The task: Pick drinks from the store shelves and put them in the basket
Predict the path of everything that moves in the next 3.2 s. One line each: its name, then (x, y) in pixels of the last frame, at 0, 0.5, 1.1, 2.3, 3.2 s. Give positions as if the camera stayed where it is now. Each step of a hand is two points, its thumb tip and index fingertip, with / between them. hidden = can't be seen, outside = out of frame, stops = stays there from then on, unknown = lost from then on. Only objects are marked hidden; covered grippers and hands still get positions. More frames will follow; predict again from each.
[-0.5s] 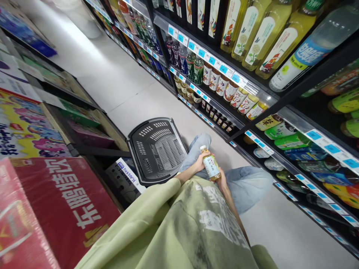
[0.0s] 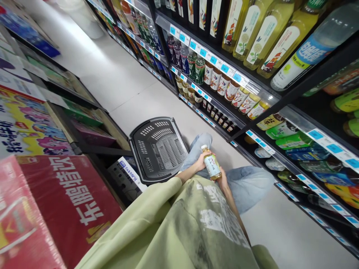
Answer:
small yellow-green tea bottle: (211, 164) (211, 165) (212, 164) (213, 164) (189, 147)
left hand: (212, 152)/(211, 153) (212, 152)/(211, 153) (212, 152)/(211, 152) (212, 151)/(211, 151) (184, 142)/(178, 143)
right hand: (221, 165)/(213, 170) (217, 168)/(215, 167) (211, 172)/(220, 164) (223, 165)/(212, 169) (212, 169)/(211, 168)

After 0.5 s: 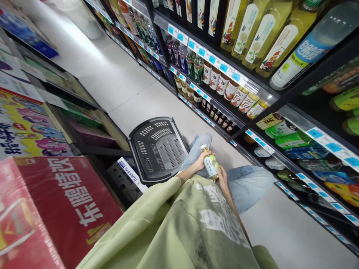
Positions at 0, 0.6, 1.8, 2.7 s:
small yellow-green tea bottle: (210, 164) (212, 164) (212, 164) (189, 147)
left hand: (212, 152)/(211, 153) (212, 152)/(210, 151) (211, 151)/(211, 151) (183, 142)/(178, 143)
right hand: (216, 168)/(215, 166) (210, 172)/(220, 164) (222, 164)/(212, 169) (212, 169)/(211, 167)

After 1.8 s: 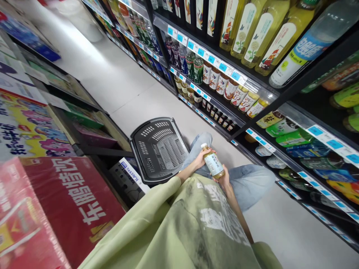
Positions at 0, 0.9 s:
small yellow-green tea bottle: (213, 163) (189, 147)
left hand: (211, 150)/(211, 150) (184, 141)/(178, 143)
right hand: (223, 163)/(213, 168) (213, 168)/(211, 167)

